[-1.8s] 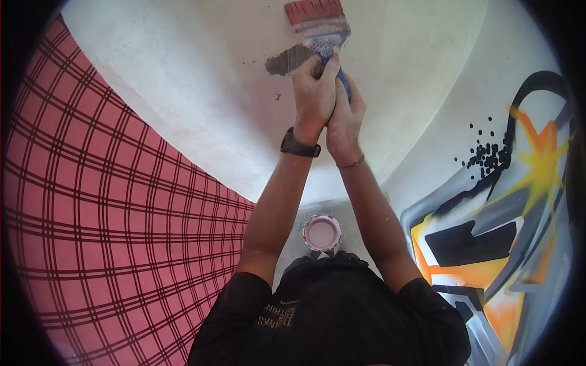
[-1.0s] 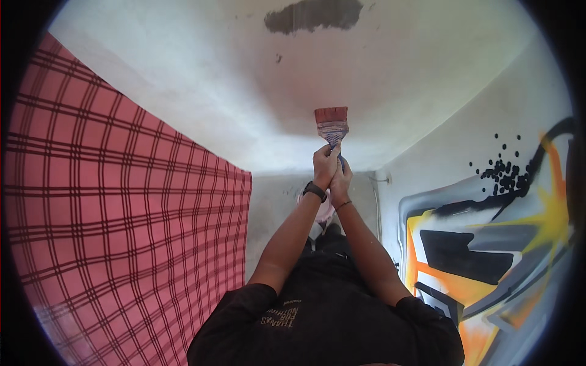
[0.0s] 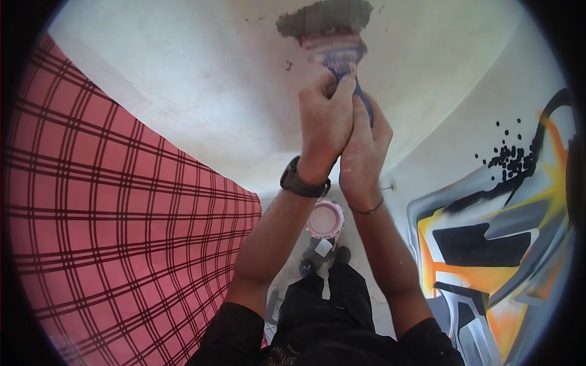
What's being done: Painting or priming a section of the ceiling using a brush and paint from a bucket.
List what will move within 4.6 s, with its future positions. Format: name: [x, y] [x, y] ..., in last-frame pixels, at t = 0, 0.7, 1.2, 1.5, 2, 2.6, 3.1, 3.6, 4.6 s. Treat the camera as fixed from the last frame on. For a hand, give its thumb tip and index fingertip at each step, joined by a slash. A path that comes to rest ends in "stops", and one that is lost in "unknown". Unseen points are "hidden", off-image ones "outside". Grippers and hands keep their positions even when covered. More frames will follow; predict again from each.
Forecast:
wide paintbrush with blue handle: [340, 58] [338, 165] [327, 219] [332, 221] [323, 219] [325, 220] [332, 215] [323, 218] [321, 220]
left hand: [350, 78]/[351, 100] [342, 175]/[345, 181] [328, 225]/[332, 228] [329, 224]/[333, 226] [322, 221]/[322, 223] [326, 222]/[328, 222] [333, 218]/[335, 217] [323, 223]/[326, 223] [324, 221]/[326, 222]
right hand: [362, 98]/[347, 94] [347, 186]/[343, 182] [332, 226]/[329, 227] [335, 225]/[337, 228] [327, 223]/[329, 225] [326, 223]/[329, 225] [334, 216]/[336, 217] [322, 224]/[324, 225] [325, 223]/[326, 223]

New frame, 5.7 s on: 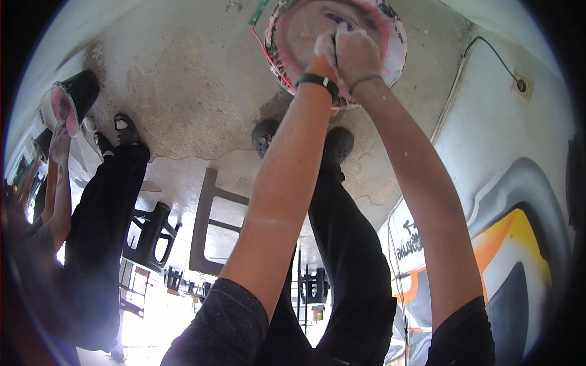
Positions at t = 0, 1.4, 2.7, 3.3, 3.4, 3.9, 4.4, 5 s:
wide paintbrush with blue handle: [340, 22] [328, 55] [339, 63] [334, 50] [341, 47] [351, 33] [338, 51] [332, 56]
left hand: [341, 28]/[353, 30] [336, 62]/[350, 62] [332, 70]/[340, 74] [346, 51]/[354, 54] [353, 49]/[363, 51] [343, 61]/[354, 68] [341, 62]/[346, 66] [343, 57]/[349, 69]
right hand: [341, 40]/[347, 34] [345, 56]/[342, 49] [349, 80]/[350, 74] [346, 56]/[345, 54] [352, 55]/[353, 53] [365, 53]/[365, 46] [342, 78]/[344, 78] [345, 70]/[345, 65]

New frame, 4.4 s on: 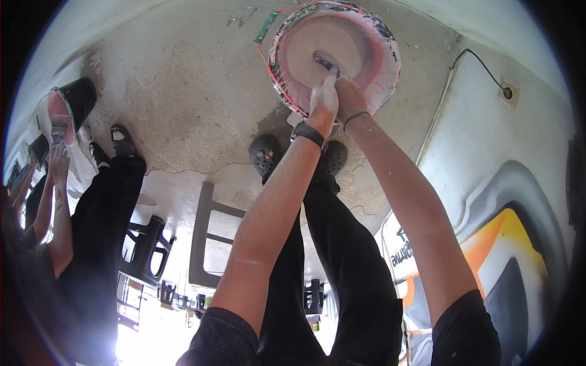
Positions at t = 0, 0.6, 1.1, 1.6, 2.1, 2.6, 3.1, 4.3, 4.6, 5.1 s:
wide paintbrush with blue handle: [328, 65] [321, 70] [323, 68] [335, 84] [347, 78] [343, 78] [345, 78] [350, 85] [357, 84] [348, 88]
left hand: [331, 76]/[335, 80] [333, 71]/[337, 82] [345, 86]/[325, 81] [329, 118]/[322, 108] [327, 117]/[321, 112] stops
right hand: [331, 92]/[333, 91] [335, 83]/[334, 78] [335, 86]/[328, 83] [339, 95]/[340, 89] [353, 97]/[353, 88] [351, 99]/[351, 90] [353, 98]/[353, 86] [359, 108]/[359, 95] [366, 108]/[366, 95] [364, 110]/[364, 97]

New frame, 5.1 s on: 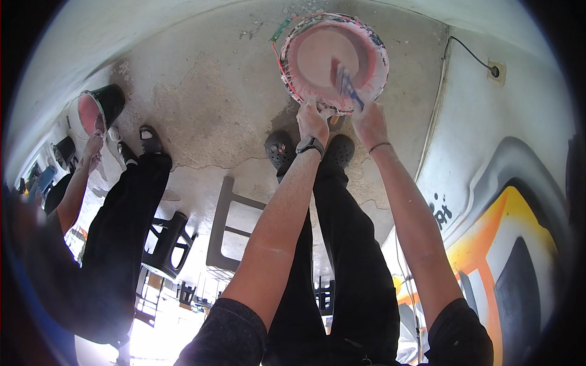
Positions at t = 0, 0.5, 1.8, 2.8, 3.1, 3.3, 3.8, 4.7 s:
wide paintbrush with blue handle: [345, 83] [333, 77] [320, 84] [365, 89] [366, 87] [363, 86] [363, 91] [370, 110]
left hand: [333, 111]/[324, 107] [335, 111]/[327, 106] [333, 110]/[326, 104] [335, 110]/[327, 105] [335, 110]/[327, 105] [334, 109]/[325, 104] [333, 109]/[326, 104] [335, 136]/[335, 143]
right hand: [361, 100]/[360, 90] [352, 90]/[352, 80] [337, 93]/[335, 84] [370, 97]/[367, 91] [365, 93]/[361, 88] [365, 92]/[364, 87] [365, 97]/[362, 89] [375, 132]/[373, 135]

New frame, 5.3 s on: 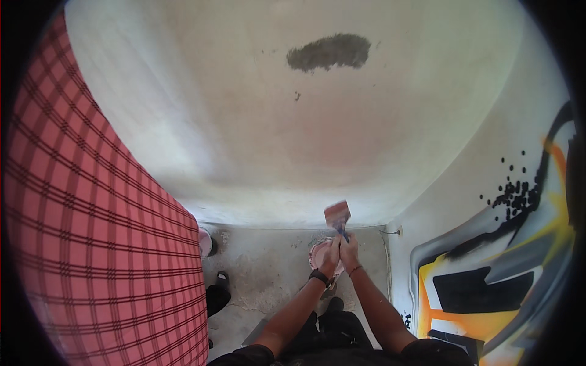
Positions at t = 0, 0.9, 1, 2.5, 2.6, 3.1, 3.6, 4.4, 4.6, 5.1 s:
wide paintbrush with blue handle: [340, 222] [337, 35] [330, 29] [335, 125] [335, 115] outside [330, 74] [329, 96] [324, 47] outside
left hand: [339, 238]/[346, 239] [323, 44]/[347, 59] [316, 39]/[341, 53] [334, 145]/[343, 157] [331, 134]/[342, 148] [304, 22]/[324, 32] [330, 99]/[340, 115] [326, 114]/[335, 130] [322, 63]/[331, 86] [318, 11]/[331, 33]
right hand: [342, 236]/[344, 235] [339, 48]/[343, 55] [337, 44]/[338, 48] [339, 155]/[333, 147] [339, 144]/[331, 137] [314, 27]/[304, 31] [337, 109]/[338, 95] [334, 120]/[327, 113] [331, 71]/[319, 68] [328, 19]/[311, 18]

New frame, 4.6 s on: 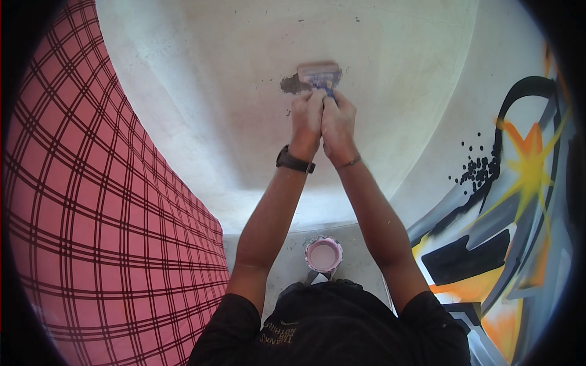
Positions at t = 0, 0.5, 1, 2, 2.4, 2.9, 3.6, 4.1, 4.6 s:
wide paintbrush with blue handle: [322, 80] [320, 45] [321, 36] [340, 149] [345, 127] [345, 81] [337, 67] [336, 135] [322, 111]
left hand: [322, 92]/[328, 107] [322, 57]/[329, 72] [327, 52]/[328, 65] [341, 97]/[333, 100] [342, 100]/[335, 101] [347, 93]/[337, 96] [337, 84]/[346, 98] [338, 148]/[341, 158] [322, 122]/[328, 127]
right hand: [328, 96]/[318, 94] [329, 64]/[316, 61] [336, 58]/[324, 52] [342, 165]/[339, 163] [344, 143]/[341, 143] [350, 102]/[343, 102] [346, 92]/[337, 87] [338, 158]/[335, 152] [325, 127]/[319, 129]

